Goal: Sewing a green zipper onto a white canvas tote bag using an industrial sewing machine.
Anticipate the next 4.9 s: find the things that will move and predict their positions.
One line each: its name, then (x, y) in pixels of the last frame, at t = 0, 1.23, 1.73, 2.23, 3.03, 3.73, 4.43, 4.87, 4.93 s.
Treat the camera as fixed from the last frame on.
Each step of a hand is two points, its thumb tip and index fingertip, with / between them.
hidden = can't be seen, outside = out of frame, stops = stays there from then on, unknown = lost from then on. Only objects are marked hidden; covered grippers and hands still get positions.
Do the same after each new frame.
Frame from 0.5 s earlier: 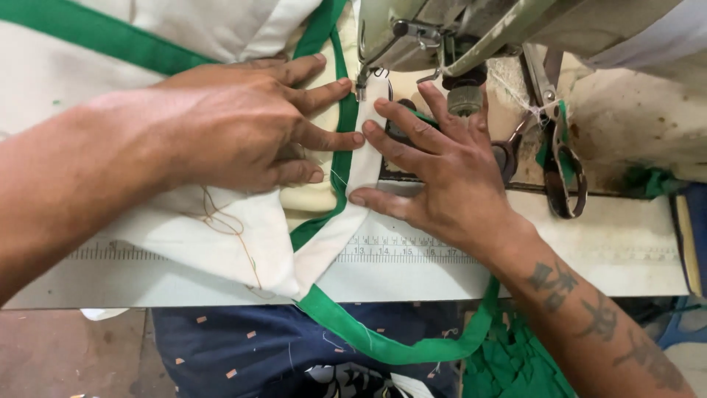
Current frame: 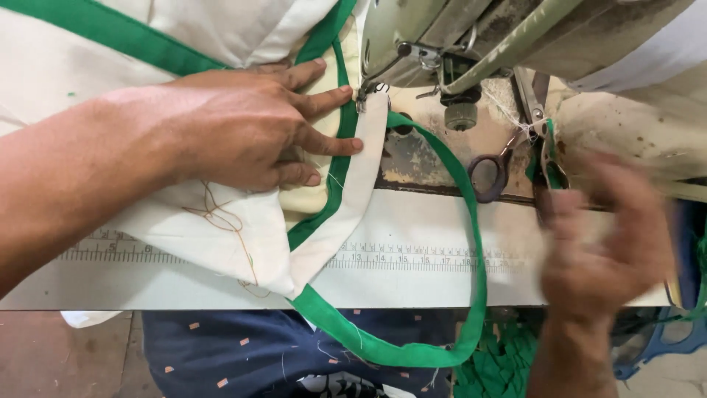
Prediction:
white canvas tote bag with green trim: (193, 105) (173, 66) (141, 37) outside outside outside outside outside outside
large metal scissors: (530, 144) (530, 144) (530, 144) (530, 144) (533, 193) (474, 308) (373, 372) (337, 366) (344, 365)
left hand: (314, 178)/(363, 144) (369, 158)/(357, 49) (337, 142)/(323, 23) (233, 171)/(211, 38) (227, 177)/(264, 142) (181, 292)/(186, 301) (152, 250)/(213, 168) (155, 252)/(218, 168) (178, 236)/(219, 167)

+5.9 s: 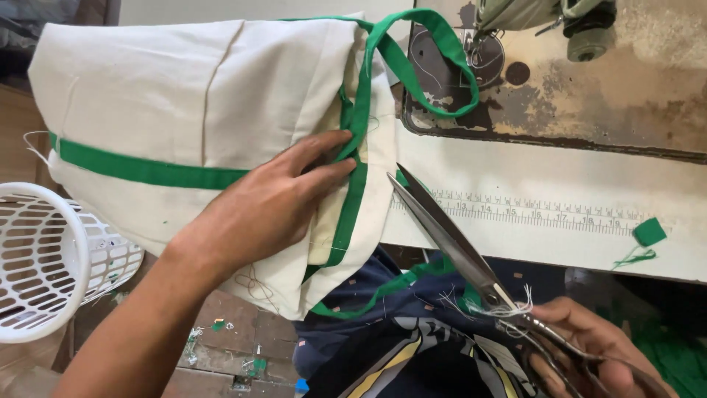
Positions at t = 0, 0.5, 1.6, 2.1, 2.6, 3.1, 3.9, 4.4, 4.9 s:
white canvas tote bag with green trim: (215, 155) (214, 153) (200, 141) (203, 177) outside outside outside outside (65, 335)
large metal scissors: (497, 301) (485, 309) (685, 139) outside hidden hidden hidden hidden hidden
left hand: (314, 191)/(358, 166) (363, 171)/(357, 173) (145, 91)/(154, 95) outside unknown
right hand: (597, 345)/(526, 318) (591, 348)/(510, 315) (659, 206)/(673, 152) (304, 122)/(320, 52) (94, 247)/(134, 229) outside/(94, 334) outside (385, 357)/(393, 327) (274, 379)/(299, 326)

